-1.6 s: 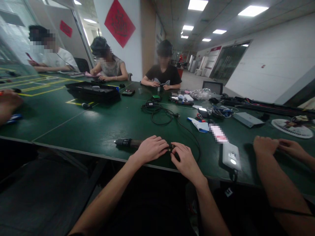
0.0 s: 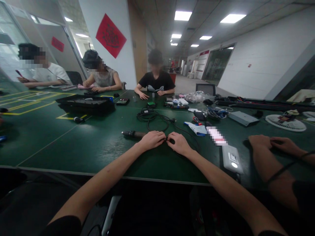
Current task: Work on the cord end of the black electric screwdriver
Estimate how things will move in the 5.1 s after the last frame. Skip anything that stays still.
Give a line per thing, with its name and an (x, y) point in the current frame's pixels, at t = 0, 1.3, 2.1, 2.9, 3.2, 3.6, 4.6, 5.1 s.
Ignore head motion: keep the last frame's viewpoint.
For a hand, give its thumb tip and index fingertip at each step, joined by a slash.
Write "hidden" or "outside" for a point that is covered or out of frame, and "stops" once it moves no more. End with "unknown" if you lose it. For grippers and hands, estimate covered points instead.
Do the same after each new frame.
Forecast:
left hand: (165, 140)/(166, 139) (165, 141)/(170, 135) stops

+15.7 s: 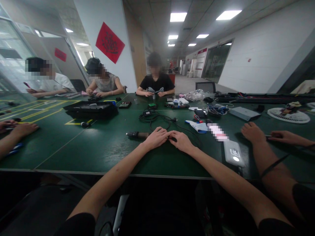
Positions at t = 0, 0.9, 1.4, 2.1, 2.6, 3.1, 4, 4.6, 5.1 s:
black corded electric screwdriver: (146, 135) (146, 135) (146, 135) (146, 135) (146, 135) (146, 135) (146, 135) (141, 136) (92, 135)
left hand: (167, 138)/(174, 130) (167, 139)/(174, 131) (167, 139)/(173, 131) (167, 140)/(174, 132) (167, 139)/(173, 131) (167, 138)/(173, 131) (168, 138)/(171, 132) (161, 137)/(161, 137) (116, 131)/(115, 131)
right hand: (170, 140)/(170, 138) (170, 139)/(170, 138) (170, 139)/(170, 138) (170, 139)/(170, 137) (171, 139)/(170, 139) (170, 139)/(170, 138) (170, 139)/(169, 139) (167, 151)/(161, 147) (238, 126)/(244, 132)

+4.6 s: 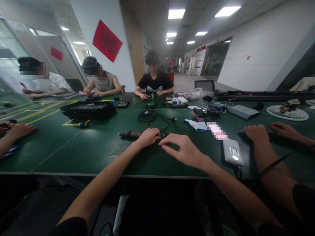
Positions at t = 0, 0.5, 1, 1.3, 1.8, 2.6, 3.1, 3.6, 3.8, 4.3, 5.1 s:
black corded electric screwdriver: (139, 136) (89, 136) (65, 143) (68, 141) (93, 136) (141, 135) stops
left hand: (160, 137)/(160, 136) (114, 131)/(114, 131) (101, 132)/(98, 132) (114, 132)/(114, 133) (135, 134)/(135, 137) (178, 145)/(178, 144) (164, 139)/(163, 140) (163, 137)/(164, 134) (163, 137)/(164, 135) (163, 141)/(163, 138) (163, 141)/(166, 138)
right hand: (166, 151)/(160, 147) (237, 125)/(243, 130) (245, 130)/(243, 133) (231, 128)/(237, 130) (233, 128)/(240, 131) (177, 129)/(174, 129) (167, 141)/(167, 142) (167, 137)/(166, 137) (167, 137)/(167, 139) (167, 141)/(169, 143) (166, 142)/(168, 143)

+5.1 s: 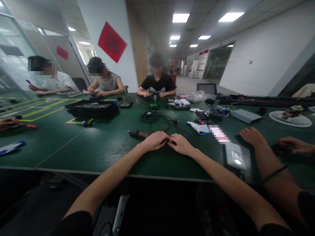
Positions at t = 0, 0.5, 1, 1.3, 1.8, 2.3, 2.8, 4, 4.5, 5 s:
left hand: (165, 143)/(168, 140) (165, 142)/(168, 140) (167, 143)/(171, 138) (167, 143)/(172, 137) (166, 143)/(173, 136) (167, 143)/(173, 135) (167, 143)/(174, 136) (165, 143)/(173, 135) (167, 143)/(174, 135) (165, 142)/(168, 140)

